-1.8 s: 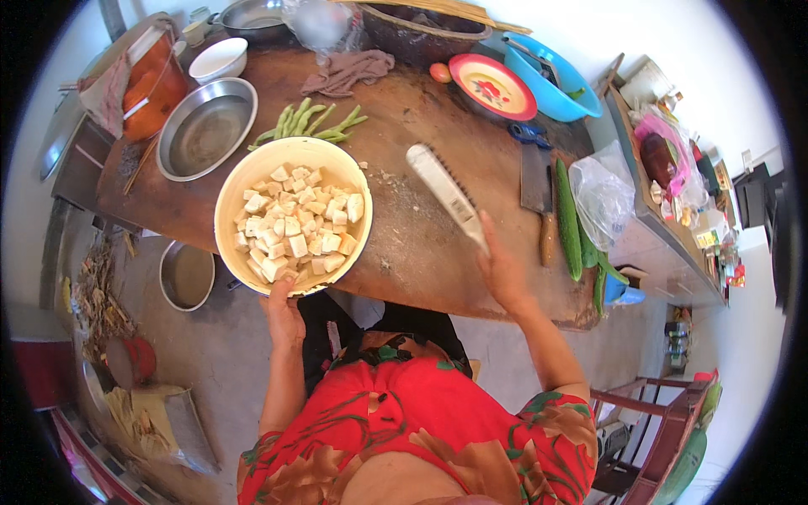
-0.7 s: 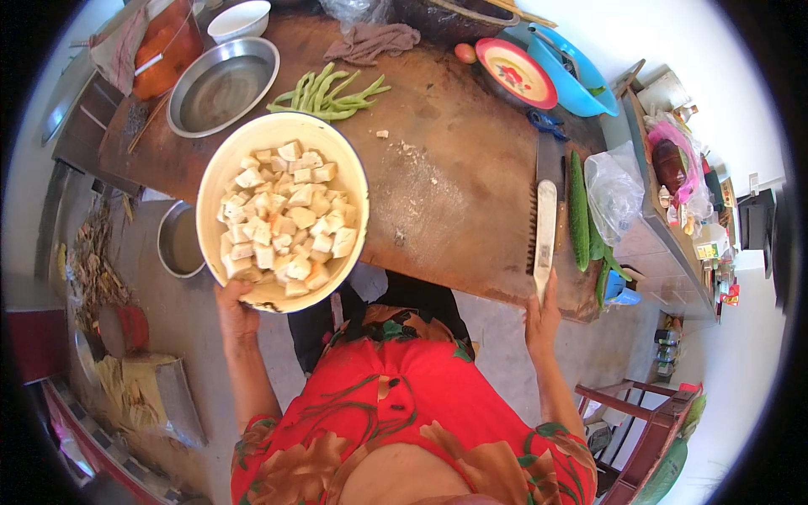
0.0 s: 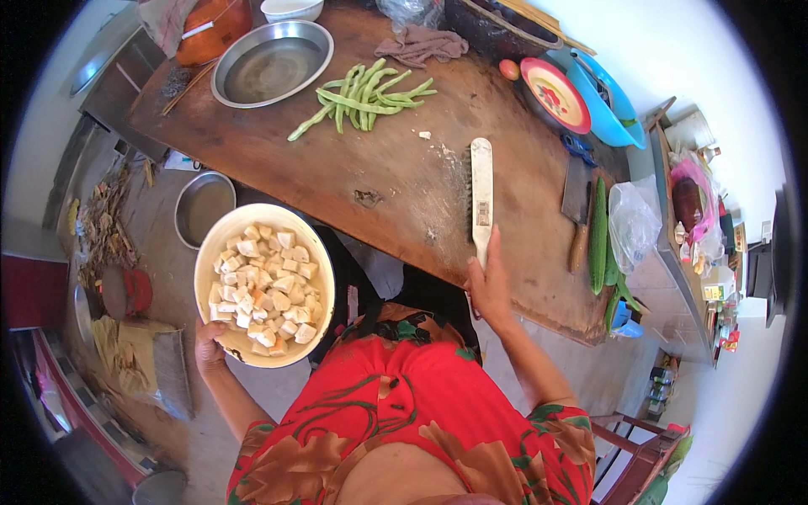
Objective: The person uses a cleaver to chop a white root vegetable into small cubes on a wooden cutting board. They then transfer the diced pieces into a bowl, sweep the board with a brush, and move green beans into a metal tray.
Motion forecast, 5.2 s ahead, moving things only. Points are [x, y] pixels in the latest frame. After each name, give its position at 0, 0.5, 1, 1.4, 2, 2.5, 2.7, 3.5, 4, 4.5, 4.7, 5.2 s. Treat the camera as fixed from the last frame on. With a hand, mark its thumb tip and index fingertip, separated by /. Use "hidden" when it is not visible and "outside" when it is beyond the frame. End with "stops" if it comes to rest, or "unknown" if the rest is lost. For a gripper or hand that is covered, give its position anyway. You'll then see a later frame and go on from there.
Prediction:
yellow enamel bowl of diced vegetable: [264, 285] [294, 281] [336, 272] [352, 271] [355, 273] [360, 275] [361, 274] [369, 278] [367, 279] [366, 281] [362, 280] [350, 279]
white hand brush with dark bristles: [480, 208] [484, 141] [456, 147] [449, 172] [407, 137] [423, 192] [454, 152] [522, 165] [445, 238] [439, 262] [417, 271] [388, 276]
left hand: [220, 326]/[219, 297] [257, 319]/[257, 296] [296, 306]/[299, 282] [310, 303]/[316, 279] [316, 301]/[320, 277] [321, 301]/[324, 277] [321, 300]/[327, 277] [327, 302]/[330, 273] [326, 306]/[327, 276] [325, 311]/[326, 278] [322, 311]/[323, 278] [313, 315]/[313, 282]
right hand: [475, 259]/[502, 224] [505, 190]/[507, 152] [500, 189]/[489, 151] [497, 200]/[480, 166] [457, 163]/[437, 130] [481, 202]/[454, 173] [508, 189]/[491, 156] [538, 220]/[544, 184] [476, 292]/[482, 252] [464, 320]/[473, 281] [459, 316]/[463, 277] [446, 310]/[434, 275]

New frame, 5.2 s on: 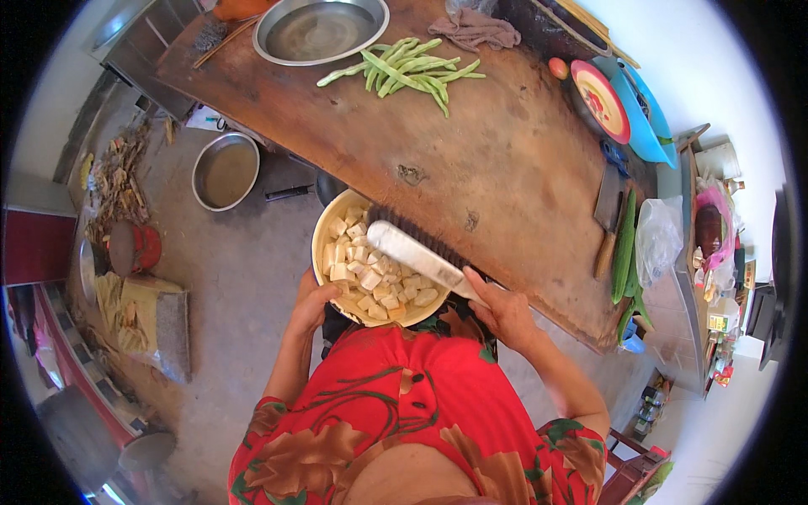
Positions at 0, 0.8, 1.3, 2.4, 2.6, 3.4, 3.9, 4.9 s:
yellow enamel bowl of diced vegetable: [381, 258] [364, 247] [352, 243] [339, 241] [344, 245] [353, 248] [357, 244] [336, 240]
white hand brush with dark bristles: [424, 259] [457, 167] [412, 135] [426, 233] [553, 222] [540, 249] [548, 182] [410, 206]
single green bean: [439, 101] [416, 101] [424, 99] [341, 118] stops
left hand: [340, 290]/[341, 256] [321, 284]/[324, 252] [309, 282]/[312, 253] [296, 278]/[299, 250] [299, 277]/[302, 251] [306, 277]/[310, 251] [306, 278]/[311, 248] [293, 284]/[294, 254]
right hand: [478, 301]/[473, 264] [485, 231]/[484, 192] [452, 191]/[443, 151] [480, 279]/[477, 242] [550, 286]/[572, 257] [517, 308]/[542, 282] [537, 240]/[554, 205] [465, 253]/[458, 213]

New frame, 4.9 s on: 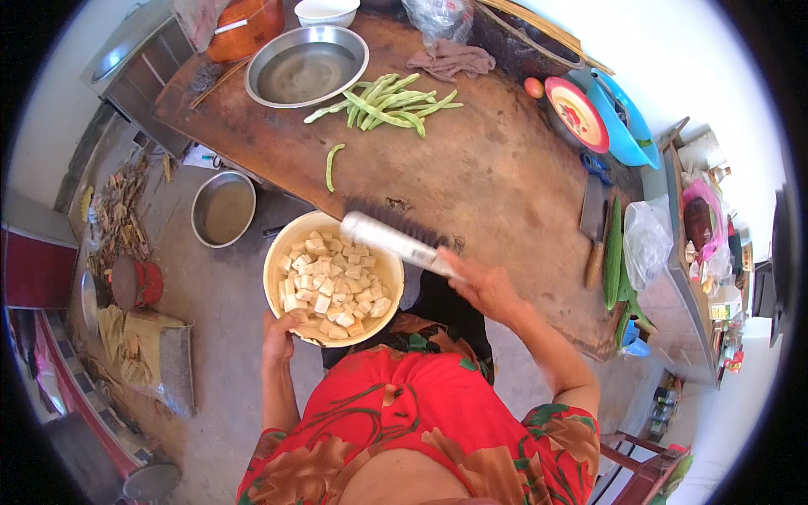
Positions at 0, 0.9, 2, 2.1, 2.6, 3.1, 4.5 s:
yellow enamel bowl of diced vegetable: [333, 278] [281, 272] [487, 165] [491, 157] [511, 147] [513, 143] [499, 138]
white hand brush with dark bristles: [400, 242] [540, 211] [594, 209] [600, 210] [641, 190] [637, 174] [632, 169]
left hand: [295, 322]/[294, 293] [252, 324]/[249, 291] [418, 188]/[410, 171] [423, 180]/[410, 164] [435, 197]/[408, 162] [428, 200]/[402, 166] [421, 196]/[405, 174]
right hand: [457, 282]/[446, 246] [541, 254]/[554, 231] [536, 266]/[552, 238] [536, 266]/[553, 238] [585, 221]/[609, 205] [605, 172]/[615, 169] [519, 245]/[533, 225]

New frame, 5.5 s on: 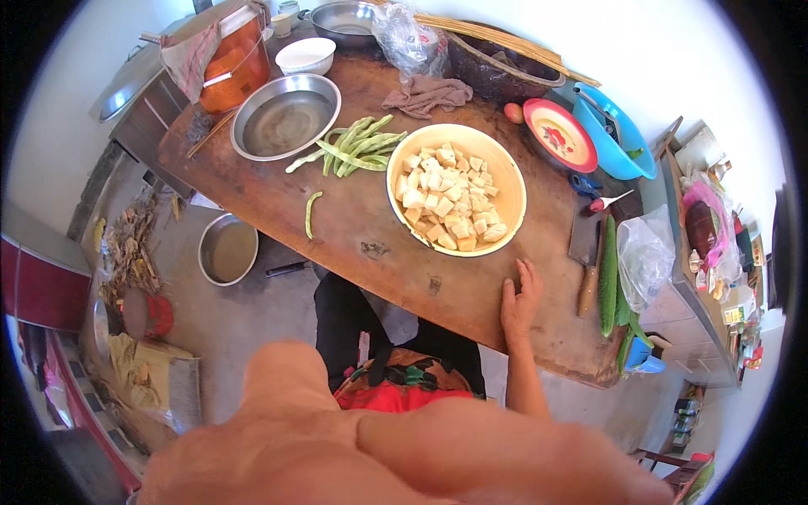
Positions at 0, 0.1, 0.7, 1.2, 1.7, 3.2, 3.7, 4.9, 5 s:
left hand: outside outside outside/[488, 480] outside/[535, 432] outside/[580, 342] [451, 190]/[462, 151] [470, 236]/[484, 213] [429, 183]/[424, 164] [438, 183]/[434, 163]
right hand: [509, 282]/[518, 262] [509, 281]/[518, 261] [507, 282]/[516, 262] [508, 283]/[516, 262] [509, 283]/[518, 263] [500, 283]/[507, 265] [501, 283]/[504, 267] stops

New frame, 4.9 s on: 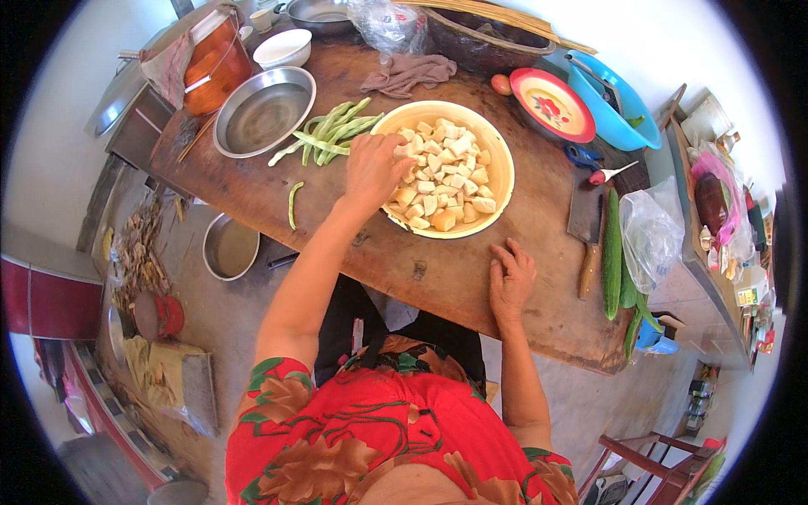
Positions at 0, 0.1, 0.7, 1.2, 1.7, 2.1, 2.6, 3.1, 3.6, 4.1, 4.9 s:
yellow enamel bowl of diced vegetable: [441, 169] [441, 169] [441, 169] [439, 169] [438, 170] [442, 167] [466, 136] stops
red-rimmed floral enamel plate with cream underside: [552, 106] [552, 106] [552, 106] [552, 106] [552, 106] [552, 106] [552, 106] [552, 104] [552, 104] [571, 104] [513, 83]
left hand: [411, 165]/[404, 145] [420, 164]/[414, 144] [476, 206]/[478, 193] [398, 207]/[363, 178] [424, 241]/[357, 178] [428, 238]/[362, 176] [460, 200]/[396, 148] [459, 200]/[395, 150] [459, 198]/[395, 151] [462, 197]/[398, 146] [465, 196]/[400, 145]
right hand: [496, 263]/[495, 250] [497, 264]/[496, 250] [498, 262]/[497, 249] [496, 264]/[499, 246] [548, 199]/[555, 179] [533, 197]/[541, 180] [548, 189]/[553, 178] [562, 147]/[566, 135] [568, 141]/[571, 136] [595, 143]/[599, 135] [562, 148]/[562, 153]

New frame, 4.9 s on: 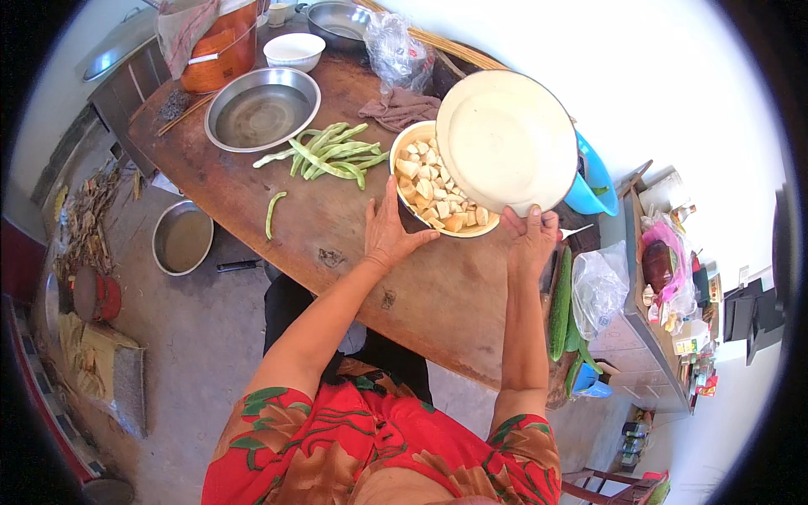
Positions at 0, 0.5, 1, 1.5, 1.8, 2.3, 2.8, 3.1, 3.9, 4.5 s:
yellow enamel bowl of diced vegetable: [444, 181] [444, 181] [446, 181] [449, 182] [449, 182] [450, 173] [451, 143] stops
red-rimmed floral enamel plate with cream underside: [506, 143] [468, 168] [450, 178] [450, 178] [453, 179] [454, 169] [455, 138] stops
small steel bowl: [532, 168] [532, 168] [532, 168] [532, 168] [532, 168] [532, 168] [532, 168] [532, 168] [540, 163] [527, 218]
left hand: [438, 235]/[388, 176] [440, 236]/[388, 176] [437, 236]/[389, 175] [438, 234]/[390, 175] [436, 234]/[389, 176] [443, 224]/[394, 169] [430, 174]/[380, 149] [424, 213]/[405, 179] [425, 232]/[416, 200] [427, 229]/[419, 200]
right hand: [536, 207]/[535, 211] [501, 213]/[499, 216] [486, 213]/[478, 215] [485, 219]/[483, 243] [490, 252]/[484, 259] [494, 289]/[489, 286] [487, 290]/[483, 287] [498, 272]/[494, 269] [530, 191]/[528, 189] [525, 268]/[520, 257]

